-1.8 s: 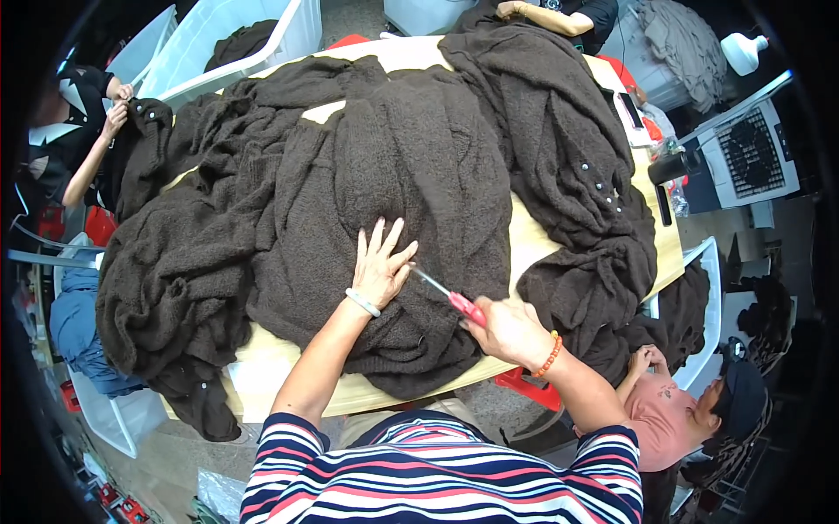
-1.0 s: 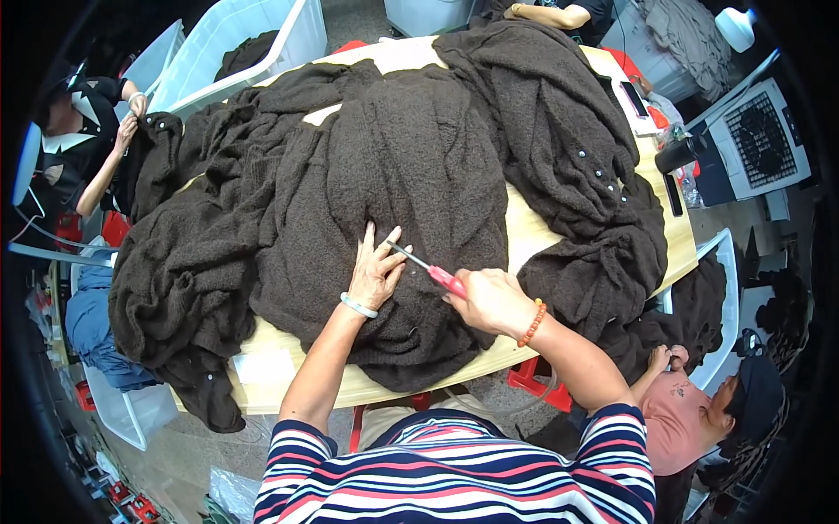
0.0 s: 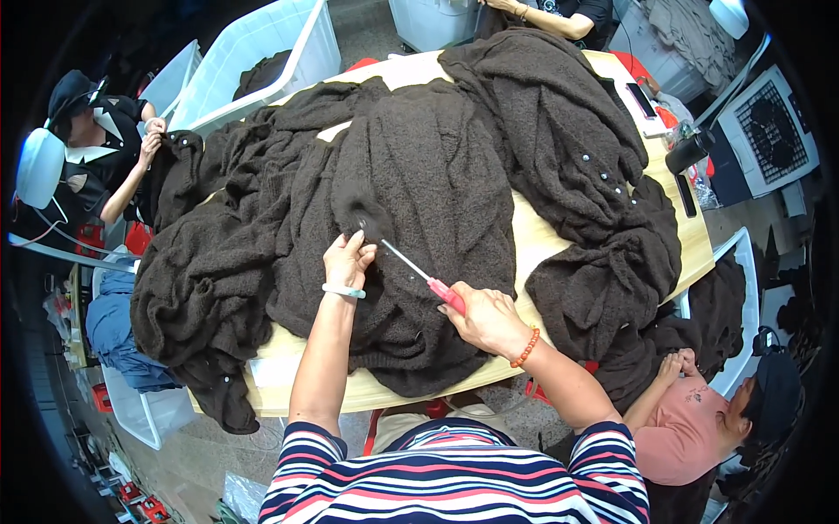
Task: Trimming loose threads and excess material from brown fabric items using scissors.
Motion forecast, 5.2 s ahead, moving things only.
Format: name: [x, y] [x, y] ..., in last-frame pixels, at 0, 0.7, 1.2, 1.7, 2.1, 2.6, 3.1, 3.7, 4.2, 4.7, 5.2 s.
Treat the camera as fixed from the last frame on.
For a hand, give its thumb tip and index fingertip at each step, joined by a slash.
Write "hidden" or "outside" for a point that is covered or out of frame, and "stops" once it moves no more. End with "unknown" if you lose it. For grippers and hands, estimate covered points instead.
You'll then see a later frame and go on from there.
red-handled air blow gun: [438, 288] [420, 273] [413, 282] [435, 273] [435, 285] [481, 277] [467, 328] [477, 338] [446, 314] [444, 309] [422, 304]
left hand: [359, 232]/[356, 235] [358, 246]/[361, 240] [359, 247]/[358, 248] [362, 240]/[365, 240] [357, 240]/[357, 234] [368, 263]/[370, 252] [387, 292]/[386, 283] [353, 286]/[362, 276] [371, 270]/[368, 267] [331, 251]/[337, 245] [323, 262]/[326, 250]
right hand: [444, 309]/[457, 300] [431, 295]/[444, 288] [427, 300]/[439, 293] [444, 299]/[456, 290] [446, 308]/[457, 298] [482, 299]/[486, 292] [476, 346]/[484, 335] [485, 353]/[491, 342] [459, 331]/[470, 324] [453, 327]/[460, 317] unknown

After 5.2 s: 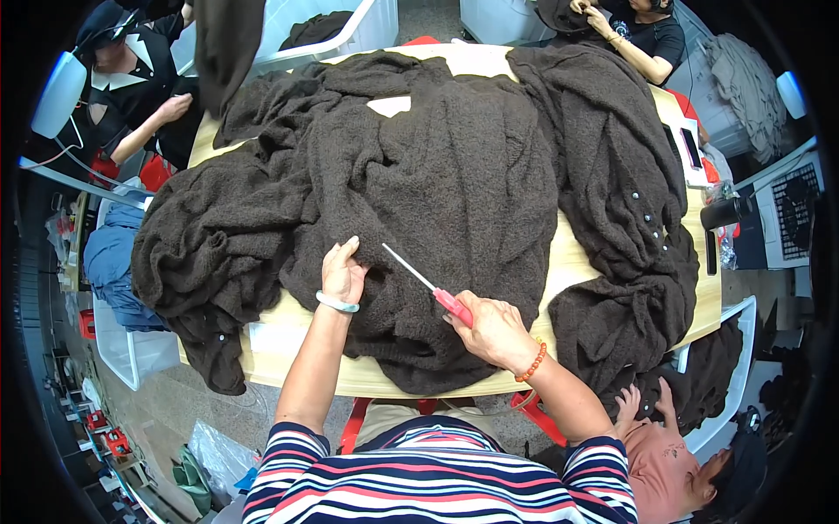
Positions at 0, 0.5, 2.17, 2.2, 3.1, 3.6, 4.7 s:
red-handled air blow gun: [451, 307] [430, 297] [426, 295] [426, 295] [423, 306] [516, 288] [623, 275]
brown knit cardigan: [419, 227] [419, 228] [419, 230] [419, 230] [424, 229] [396, 247] [399, 255]
left hand: [353, 239]/[358, 227] [354, 244]/[361, 238] [353, 239]/[352, 227] [352, 238]/[351, 227] [357, 245]/[353, 234] [243, 210]/[256, 208] [535, 251]/[524, 243]

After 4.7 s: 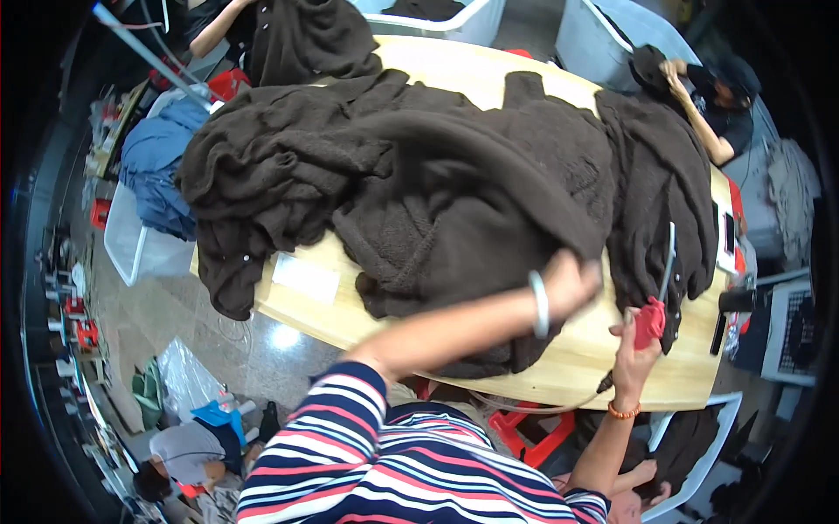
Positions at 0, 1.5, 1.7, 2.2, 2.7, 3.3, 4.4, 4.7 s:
red-handled air blow gun: [653, 312] [550, 266] [522, 257] [521, 253] [594, 279] [546, 264] [542, 329] [543, 311]
brown knit cardigan: [465, 229] [488, 227] [490, 242] [467, 240] [498, 241] [482, 231] [493, 234] [486, 231]
left hand: [589, 264]/[578, 256] [519, 228]/[540, 228] [505, 246]/[513, 240] [390, 174]/[381, 153] [534, 172]/[543, 156] [512, 249]/[526, 221] [498, 251]/[508, 233] [503, 220]/[514, 197]
right hand: [629, 318]/[629, 311] [518, 296]/[537, 267] [502, 280]/[517, 267] [508, 278]/[515, 262] [574, 286]/[574, 285] [543, 286]/[556, 289] [539, 350]/[552, 348] [541, 337]/[554, 337]

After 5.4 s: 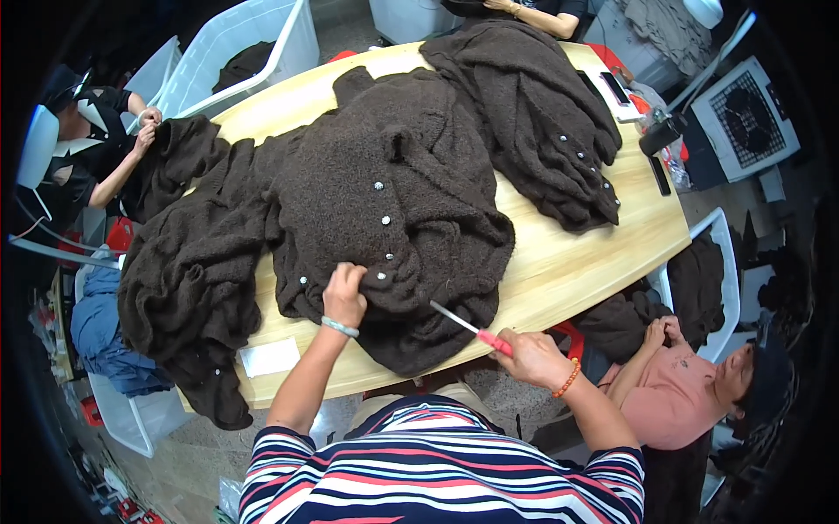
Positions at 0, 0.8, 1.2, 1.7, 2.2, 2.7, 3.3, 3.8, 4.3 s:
red-handled air blow gun: [488, 338] hidden hidden [619, 293] [611, 129] [572, 143] outside [468, 253] [473, 334]
brown knit cardigan: [391, 233] [471, 267] [654, 241] [636, 236] stops
pile of brown buttoned cardigans: [531, 118] [531, 118] [531, 118] [531, 118] [533, 121] [519, 114] [523, 54] [379, 192] [397, 191]
left hand: [355, 291]/[363, 269] [504, 416]/[551, 407] [683, 279]/[698, 263] [527, 190]/[502, 170] [528, 151]/[506, 152] [506, 141]/[516, 148] [442, 81]/[458, 80] [343, 278]/[366, 269] [385, 171]/[373, 160]
right hand: [495, 352]/[505, 343] [541, 320]/[533, 284] [693, 256]/[702, 240] [615, 303]/[617, 302] [605, 130]/[612, 124] [563, 150]/[554, 145] [606, 34]/[595, 18] [465, 277]/[461, 241] [498, 351]/[480, 309]

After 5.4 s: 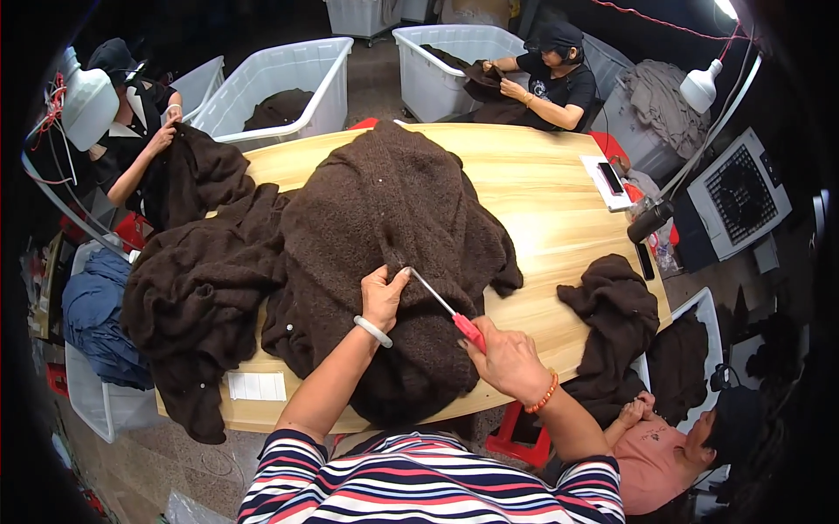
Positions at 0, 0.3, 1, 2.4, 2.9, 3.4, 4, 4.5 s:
red-handled air blow gun: [463, 324] [454, 310] [471, 319] [423, 227] [450, 312] [457, 277] [436, 280] [515, 318]
pile of brown buttoned cardigans: [389, 262] [386, 257] [398, 255] [391, 255] [394, 258] [404, 266] [397, 267] [419, 271]
left hand: [408, 269]/[410, 267] [411, 274]/[412, 269] [375, 207]/[375, 206] [383, 210]/[386, 205] [384, 213]/[384, 207] [363, 162]/[363, 162] [364, 204]/[370, 206] [343, 140]/[340, 149]
right hand: [466, 344]/[475, 328] [459, 331]/[471, 319] [473, 339]/[479, 317] [433, 249]/[448, 245] [461, 337]/[473, 326] [462, 302]/[472, 288] [448, 308]/[461, 298] [505, 336]/[513, 325]

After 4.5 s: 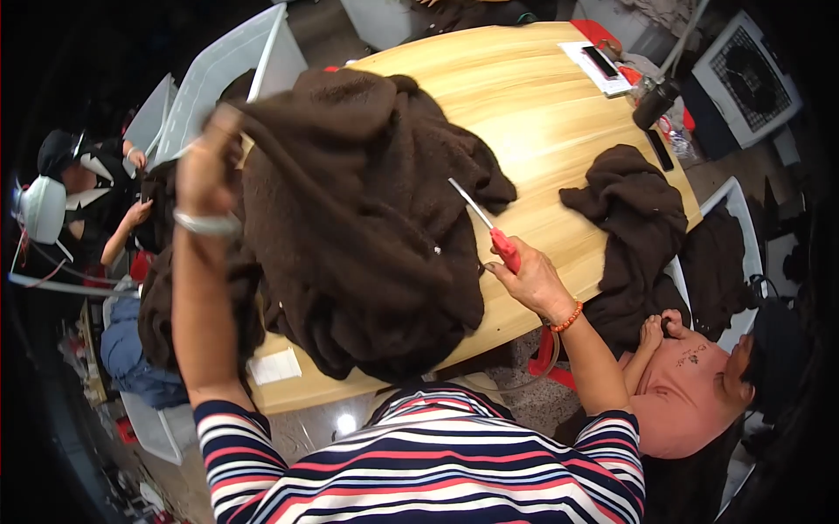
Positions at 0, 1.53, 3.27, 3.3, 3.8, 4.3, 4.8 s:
red-handled air blow gun: [501, 241] [476, 240] [422, 299] [421, 298] [390, 282] [423, 313] [422, 336]
pile of brown buttoned cardigans: [367, 216] [342, 224] [333, 221] [336, 220] [340, 219] stops
left hand: [234, 120]/[238, 128] [262, 284]/[260, 276] [320, 248]/[317, 238] [323, 250]/[320, 240] [328, 257]/[330, 252] [345, 283]/[342, 277] [346, 295]/[345, 294]
right hand: [491, 265]/[501, 249] [469, 268]/[471, 244] [427, 318]/[427, 296] [427, 318]/[428, 296] [409, 299]/[421, 285] [436, 329]/[441, 310] [442, 348]/[447, 330]

